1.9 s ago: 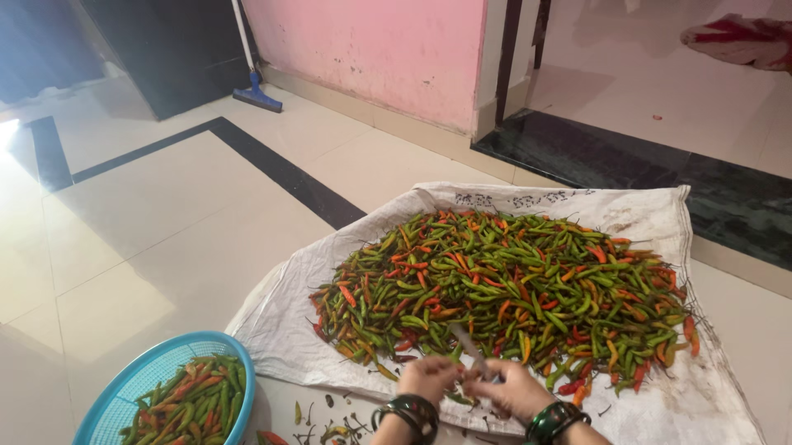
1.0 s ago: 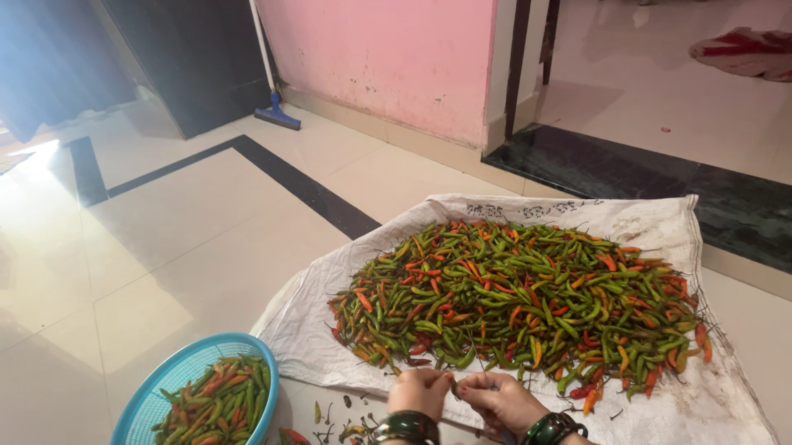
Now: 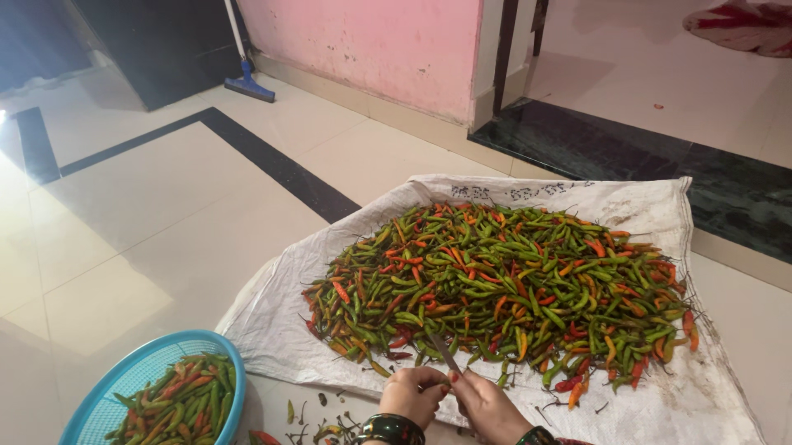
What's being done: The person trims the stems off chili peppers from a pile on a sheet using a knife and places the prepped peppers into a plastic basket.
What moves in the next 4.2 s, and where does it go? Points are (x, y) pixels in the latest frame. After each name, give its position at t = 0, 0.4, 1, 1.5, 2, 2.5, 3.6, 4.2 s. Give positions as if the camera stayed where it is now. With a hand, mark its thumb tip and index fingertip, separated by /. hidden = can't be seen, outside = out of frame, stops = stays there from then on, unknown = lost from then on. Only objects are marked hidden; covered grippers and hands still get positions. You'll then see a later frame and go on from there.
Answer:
small knife with blue handle: (450, 362) (448, 376) (490, 362) (487, 350) (471, 400) (456, 374) (451, 368) hidden
green chili pepper: hidden hidden hidden (440, 373) (447, 375) (417, 363) hidden hidden
left hand: (447, 387)/(448, 381) (433, 383)/(438, 379) (292, 334)/(256, 336) (439, 377)/(446, 380) (444, 382)/(446, 385) (422, 372)/(415, 373) (434, 370)/(433, 381) (429, 368)/(432, 373)
right hand: (454, 378)/(448, 392) (453, 381)/(465, 407) (499, 383)/(499, 361) (477, 368)/(480, 373) (462, 370)/(464, 400) (461, 385)/(471, 385) (458, 382)/(462, 401) (449, 378)/(468, 409)

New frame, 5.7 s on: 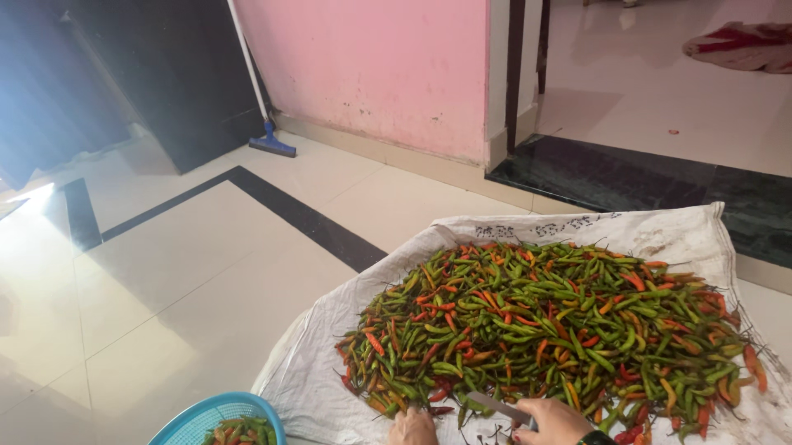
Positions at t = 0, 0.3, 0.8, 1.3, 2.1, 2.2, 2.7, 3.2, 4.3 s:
small knife with blue handle: (507, 410) (514, 391) (508, 397) (534, 416) (495, 407) (507, 403) (507, 420) (538, 405) (512, 416)
left hand: (427, 419)/(422, 413) (441, 403)/(438, 387) (500, 413)/(504, 406) (276, 417)/(256, 397) (494, 423)/(493, 420) (498, 423)/(495, 418) outside/(510, 443) (457, 418)/(445, 409) outside
right hand: (514, 433)/(516, 417) (524, 411)/(514, 404) (518, 406)/(504, 410) (538, 436)/(550, 438) (497, 440)/(501, 431) (506, 441)/(510, 428) (514, 431)/outside (546, 423)/(553, 404) (527, 437)/(527, 423)

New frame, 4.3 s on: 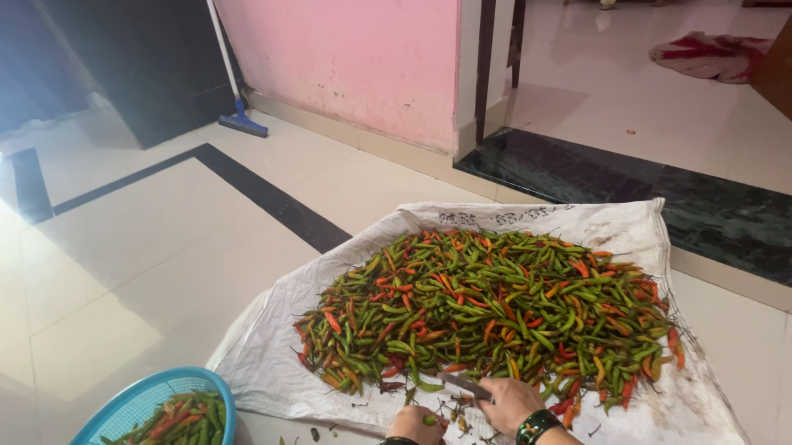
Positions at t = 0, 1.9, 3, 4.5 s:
small knife with blue handle: (470, 387) (518, 397) (500, 419) (480, 366)
left hand: (441, 426)/(443, 426) (340, 368)/(301, 367) (467, 395)/(474, 399) (401, 392)/(403, 393)
right hand: (483, 405)/(484, 394) (518, 425)/(526, 397) (482, 399)/(480, 422) (489, 391)/(489, 370)

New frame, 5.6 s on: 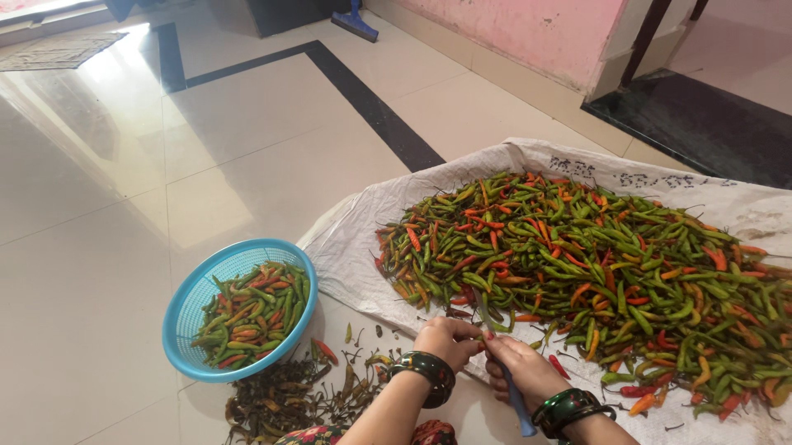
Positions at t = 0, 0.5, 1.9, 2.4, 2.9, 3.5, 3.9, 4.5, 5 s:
small knife with blue handle: (497, 356) (500, 324) (568, 382) (601, 354) (574, 371) (560, 342) (558, 354) (571, 328) (601, 363)
left hand: (480, 345)/(478, 334) (471, 347)/(470, 343) (529, 347)/(531, 348) (535, 343)/(539, 349) (523, 350)/(521, 357) (535, 373)/(535, 367) (529, 344)/(524, 346) (524, 354)/(513, 350) (516, 367)/(518, 367)
right hand: (488, 335)/(490, 358) (504, 337)/(516, 338) (540, 354)/(546, 347) (607, 385)/(618, 371) (605, 400)/(598, 387) (558, 370)/(560, 363) (549, 351)/(544, 364) (573, 343)/(583, 366) (600, 391)/(611, 377)

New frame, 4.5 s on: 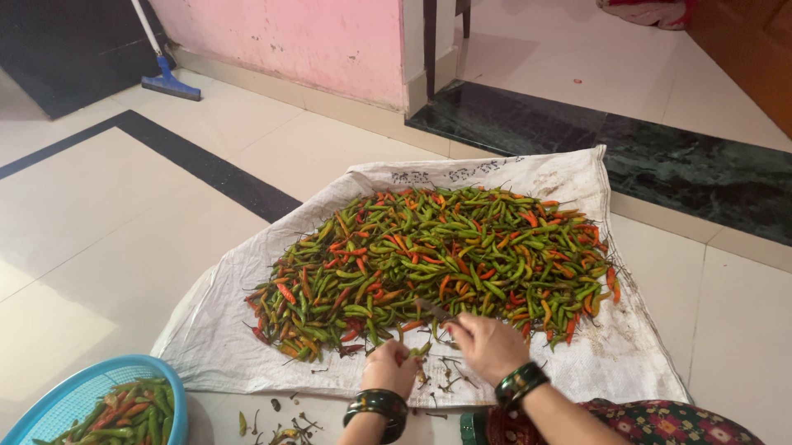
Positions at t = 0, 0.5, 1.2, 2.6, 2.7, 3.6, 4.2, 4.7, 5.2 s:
small knife with blue handle: (444, 318) (481, 334) (484, 301) (511, 330) (514, 330) (479, 398) (472, 360) (466, 332) (481, 343)
handful of green and red chili peppers: (418, 352) (414, 356) (412, 357) (409, 369) (404, 369) (413, 368) (410, 370) (267, 316) hidden
bright red chili pepper: hidden (480, 354) (502, 363) (428, 368) (425, 376) (435, 388) stops
left hand: (417, 357)/(408, 358) (415, 373)/(417, 371) (418, 355)/(423, 356) (423, 376)/(422, 378) (415, 374)/(419, 374) (428, 370)/(430, 369) (427, 371)/(424, 370) (293, 338)/(306, 328) (318, 350)/(316, 340)
right hand: (449, 330)/(464, 345) (487, 358)/(491, 342) (476, 341)/(478, 339) (517, 353)/(519, 348) (514, 353)/(524, 349) (438, 376)/(442, 369) (430, 362)/(440, 388) (474, 349)/(476, 352) (486, 363)/(493, 350)

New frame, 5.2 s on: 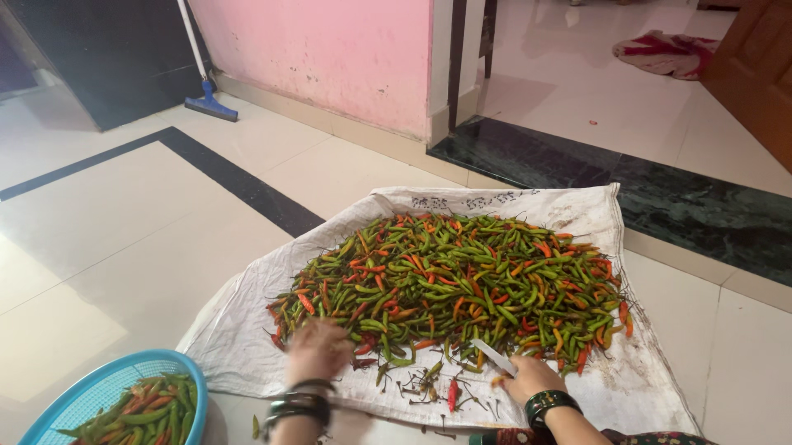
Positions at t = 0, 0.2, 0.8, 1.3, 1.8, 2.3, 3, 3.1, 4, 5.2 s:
small knife with blue handle: (499, 361) (476, 353) (450, 359) (477, 346) (472, 353) (458, 368) (450, 357) (452, 356) (469, 365) (443, 355)
orange chili pepper: (497, 382) (471, 370) (445, 371) hidden hidden hidden hidden hidden hidden hidden
left hand: (344, 349)/(343, 340) (437, 375)/(428, 364) (439, 373)/(444, 373) (399, 377)/(400, 370) (429, 384)/(429, 377) (436, 372)/(442, 374) (427, 370)/(431, 365) (425, 370)/(430, 365) (276, 370)/(269, 360) (440, 369)/(437, 366)
right hand: (503, 381)/(510, 369) (473, 377)/(478, 378) (455, 364)/(456, 394) (481, 363)/(488, 369) (462, 377)/(464, 371) (445, 376)/(450, 391) (453, 358)/(470, 392) (457, 355)/(471, 389) (480, 385)/(479, 376) (451, 360)/(457, 390)

